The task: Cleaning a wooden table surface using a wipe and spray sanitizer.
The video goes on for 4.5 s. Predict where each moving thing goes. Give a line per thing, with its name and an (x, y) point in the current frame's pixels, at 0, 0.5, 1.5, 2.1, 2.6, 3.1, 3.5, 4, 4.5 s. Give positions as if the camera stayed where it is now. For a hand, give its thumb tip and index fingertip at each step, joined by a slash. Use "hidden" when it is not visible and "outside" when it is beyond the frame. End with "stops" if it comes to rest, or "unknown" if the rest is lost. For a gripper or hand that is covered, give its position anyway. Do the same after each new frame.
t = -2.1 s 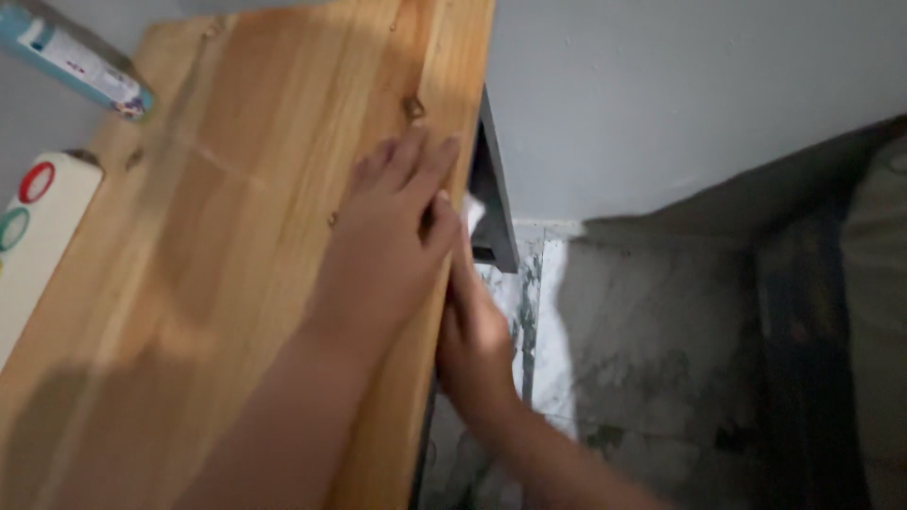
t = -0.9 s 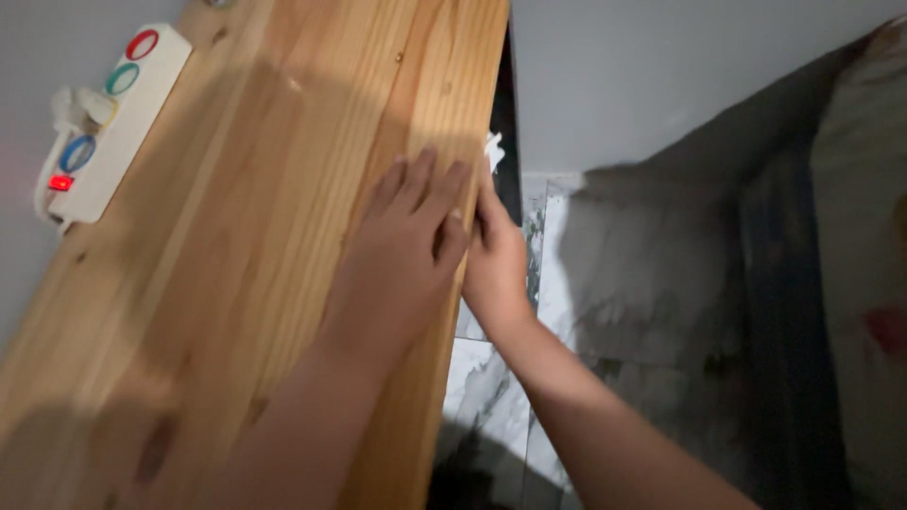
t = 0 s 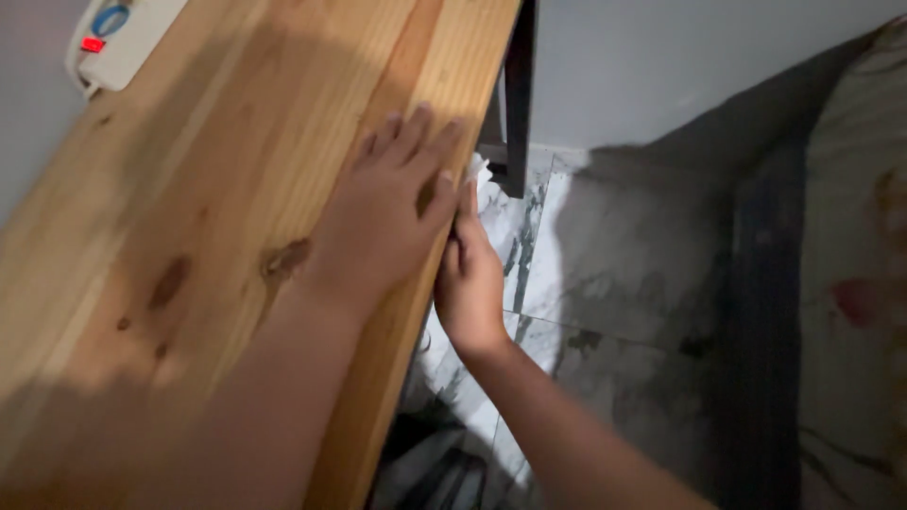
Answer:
white wipe: (480, 173) (477, 213) (432, 363) (404, 443) (390, 505) outside outside (439, 448) (300, 383)
left hand: (448, 178)/(455, 118) (438, 221)/(447, 163) (369, 387)/(379, 332) (300, 507)/(311, 441) outside/(300, 465) outside/(300, 467) outside/(296, 469) outside/(288, 484) outside/(174, 468)
right hand: (449, 230)/(453, 177) (443, 283)/(447, 225) (390, 444)/(397, 383) outside/(367, 464) outside outside outside/(361, 492) outside/(429, 495) (330, 458)/(270, 418)

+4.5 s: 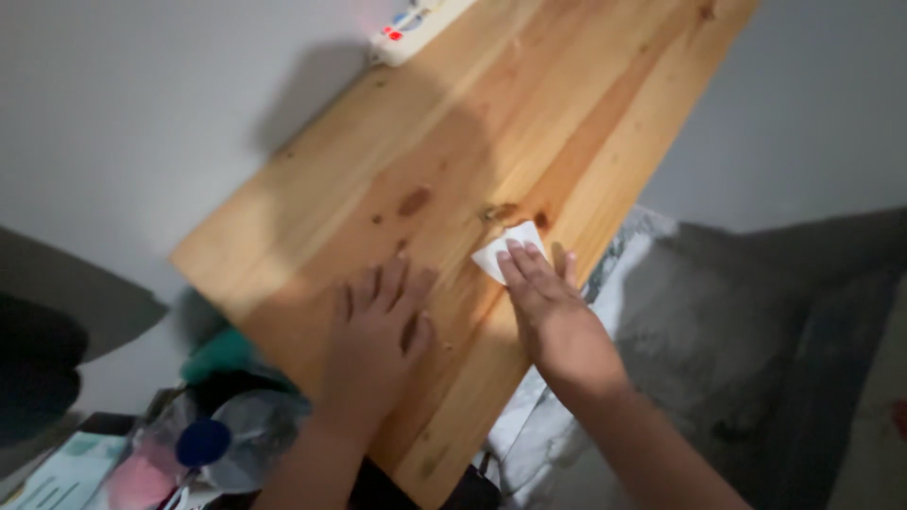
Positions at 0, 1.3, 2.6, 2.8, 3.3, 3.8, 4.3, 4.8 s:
white wipe: (509, 252) (421, 148) (376, 174) (389, 176) (374, 140) stops
left hand: (426, 321)/(424, 271) (372, 225)/(353, 184) (358, 194)/(340, 167) (350, 181)/(324, 156) (336, 137)/(324, 121) (411, 40)/(400, 17) outside outside
right hand: (527, 305)/(502, 258) (447, 189)/(414, 158) (407, 207)/(380, 192) (365, 163)/(346, 151) (364, 108)/(352, 99) outside outside outside

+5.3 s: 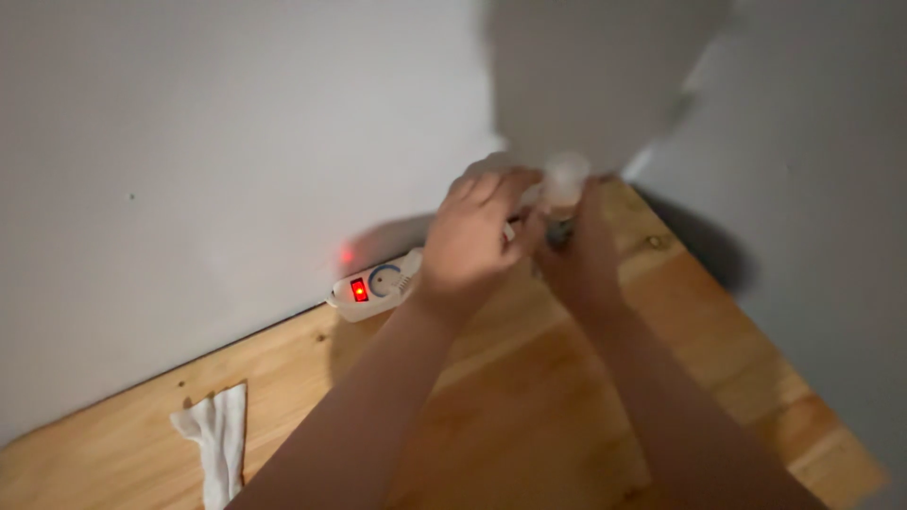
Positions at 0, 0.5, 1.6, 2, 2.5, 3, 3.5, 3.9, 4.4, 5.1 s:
blue spray sanitizer bottle: (561, 224) (546, 248) (619, 307) (642, 305) (686, 331) (681, 345) (698, 343) (647, 376) (550, 483) outside
clear plastic bottle cap: (565, 177) (488, 199) (305, 276) (301, 288) (301, 346) (318, 373) (323, 397) outside outside hidden
left hand: (539, 212)/(534, 180) (523, 197)/(494, 172) (410, 262)/(375, 235) (426, 256)/(386, 231) (401, 286)/(359, 257) (410, 298)/(374, 270) (418, 299)/(377, 276) (408, 337)/(375, 300) (360, 431)/(331, 395) (420, 508)/(389, 455)
right hand: (531, 217)/(587, 171) (515, 255)/(556, 201) (608, 277)/(667, 218) (614, 278)/(651, 233) (661, 327)/(720, 263) (659, 336)/(714, 276) (679, 336)/(729, 284) (630, 364)/(683, 310) (517, 490)/(565, 424) outside

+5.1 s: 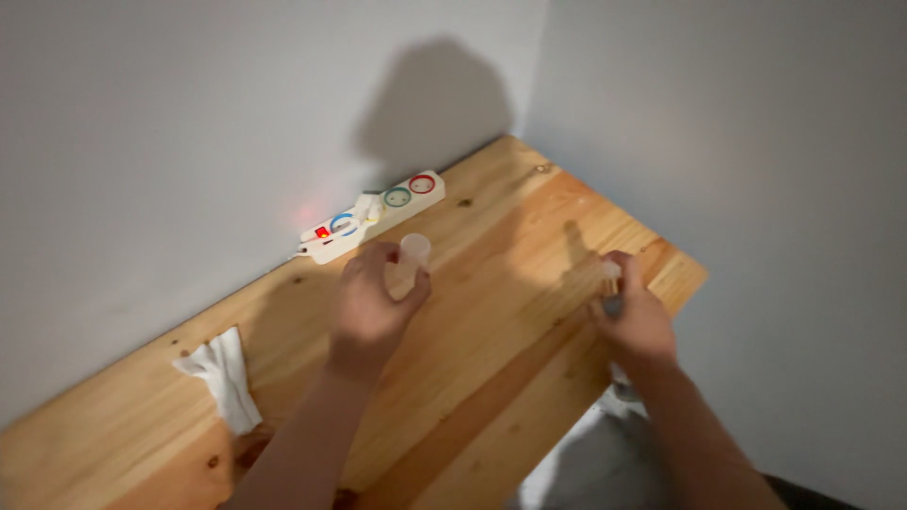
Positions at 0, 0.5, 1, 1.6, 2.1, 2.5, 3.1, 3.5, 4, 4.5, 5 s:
blue spray sanitizer bottle: (614, 307) (634, 297) (587, 275) (503, 332) (480, 310) (457, 349) (487, 327) (475, 374) (451, 444) (544, 416) (561, 356)
clear plastic bottle cap: (414, 254) (434, 256) (405, 254) (354, 273) (345, 269) (333, 279) (353, 291) (345, 319) (300, 371) (313, 387) (406, 324)
left hand: (425, 272)/(400, 254) (443, 276)/(418, 255) (416, 273)/(389, 253) (369, 287)/(334, 268) (361, 282)/(327, 268) (350, 293)/(315, 276) (367, 306)/(338, 289) (360, 332)/(329, 315) (321, 388)/(284, 365) (331, 404)/(294, 383) (424, 340)/(393, 317)
right hand: (591, 301)/(608, 259) (610, 282)/(639, 242) (568, 257)/(590, 217) (481, 324)/(489, 271) (456, 295)/(466, 257) (435, 340)/(437, 301) (461, 312)/(477, 264) (452, 359)/(458, 319) (421, 434)/(427, 389) (514, 397)/(529, 355) (538, 330)/(563, 291)

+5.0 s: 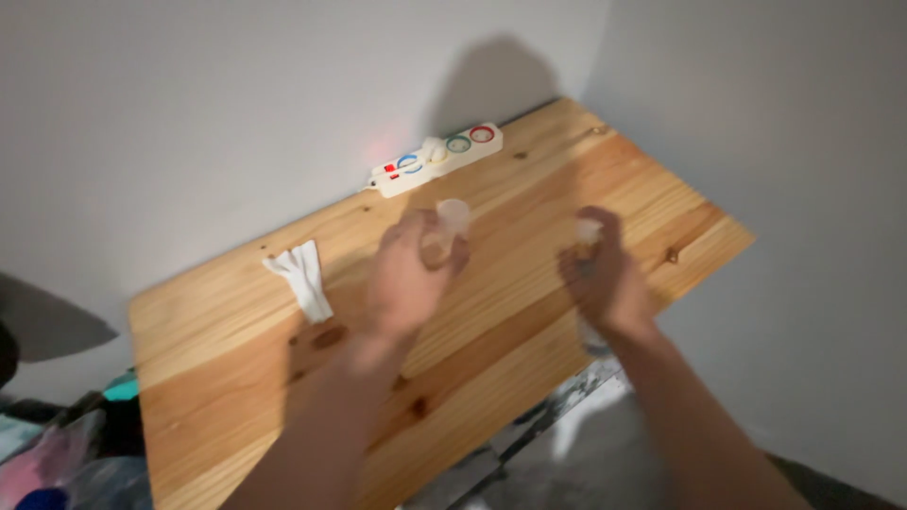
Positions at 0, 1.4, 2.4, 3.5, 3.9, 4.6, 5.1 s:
white wipe: (302, 278) (302, 278) (302, 278) (302, 278) (300, 286) (560, 164) (540, 132)
blue spray sanitizer bottle: (588, 272) (461, 244) (370, 213) (326, 184) stops
clear plastic bottle cap: (449, 224) (433, 195) (352, 149) (302, 130) stops
left hand: (464, 240)/(438, 220) (403, 236)/(398, 209) (251, 237)/(246, 228) (229, 239)/(223, 227) (230, 225)/(226, 204) (436, 182)/(426, 139) (520, 158)/(500, 117)
right hand: (569, 247)/(596, 213) (431, 231)/(446, 168) (349, 187)/(358, 126) (310, 172)/(343, 122) (300, 290)/(309, 278) (559, 171)/(573, 163) (550, 165)/(545, 125)

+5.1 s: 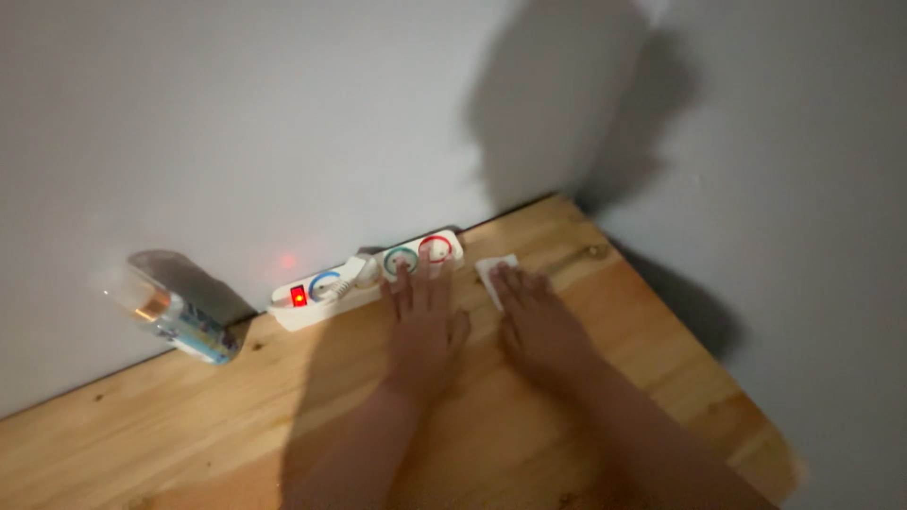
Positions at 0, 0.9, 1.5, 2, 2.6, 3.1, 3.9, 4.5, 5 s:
white wipe: (496, 278) (473, 240) (546, 206) (560, 204) (506, 250) (480, 258) (531, 255) (481, 274) (474, 267)
left hand: (462, 314)/(444, 261) (470, 308)/(454, 257) (467, 307)/(451, 255) (470, 305)/(455, 253) (462, 310)/(448, 259) (459, 307)/(443, 254) (451, 309)/(437, 256) (445, 306)/(433, 254) (447, 300)/(429, 252)
right hand: (503, 321)/(504, 269) (481, 274)/(473, 237) (542, 227)/(546, 196) (540, 236)/(549, 210) (519, 273)/(522, 240) (498, 291)/(493, 251) (502, 320)/(501, 276) (491, 298)/(502, 264) (495, 280)/(502, 247)

